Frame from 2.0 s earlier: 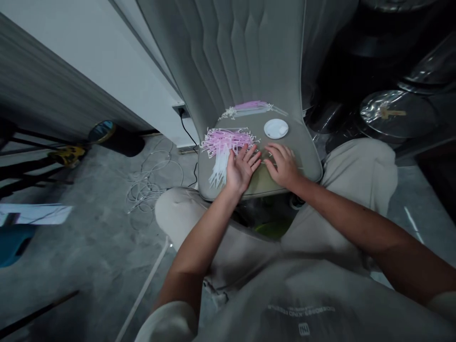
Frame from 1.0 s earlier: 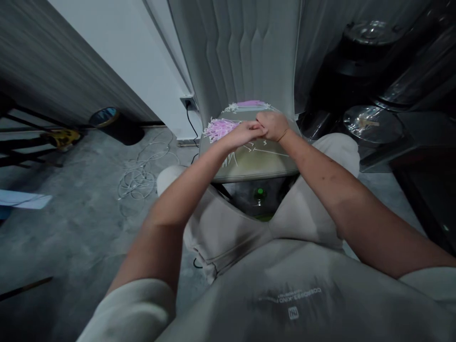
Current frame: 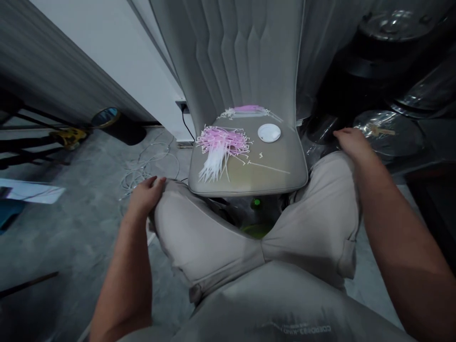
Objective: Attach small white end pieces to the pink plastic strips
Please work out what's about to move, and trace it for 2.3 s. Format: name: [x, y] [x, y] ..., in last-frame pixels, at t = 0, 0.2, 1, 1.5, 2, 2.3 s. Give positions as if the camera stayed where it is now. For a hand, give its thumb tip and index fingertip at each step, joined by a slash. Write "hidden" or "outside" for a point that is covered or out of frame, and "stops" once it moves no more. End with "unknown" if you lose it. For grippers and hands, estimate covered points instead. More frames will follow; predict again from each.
left hand: [168, 179]/[161, 178] [164, 179]/[161, 180] [153, 193]/[152, 182] [160, 200]/[152, 186] unknown
right hand: [333, 134]/[331, 135] [333, 142]/[325, 141] [358, 169]/[353, 155] [353, 171]/[354, 157] [350, 172]/[357, 159] [345, 167]/[350, 156]

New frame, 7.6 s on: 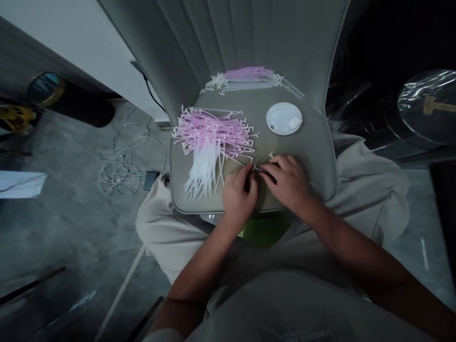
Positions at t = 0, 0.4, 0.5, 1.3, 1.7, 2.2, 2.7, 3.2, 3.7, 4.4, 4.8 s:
right hand: [263, 173]/[262, 170] [262, 171]/[261, 174] [262, 171]/[261, 174] [260, 176]/[258, 177] [259, 176]/[258, 178] stops

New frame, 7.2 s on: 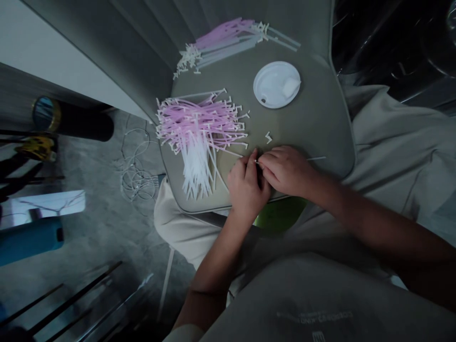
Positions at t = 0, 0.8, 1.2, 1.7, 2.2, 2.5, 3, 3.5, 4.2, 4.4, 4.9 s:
right hand: [262, 166]/[263, 170] [263, 165]/[262, 169] [263, 163]/[261, 169] [262, 163]/[260, 168] [263, 163]/[261, 170] [260, 167]/[261, 171] [263, 169]/[266, 176] stops

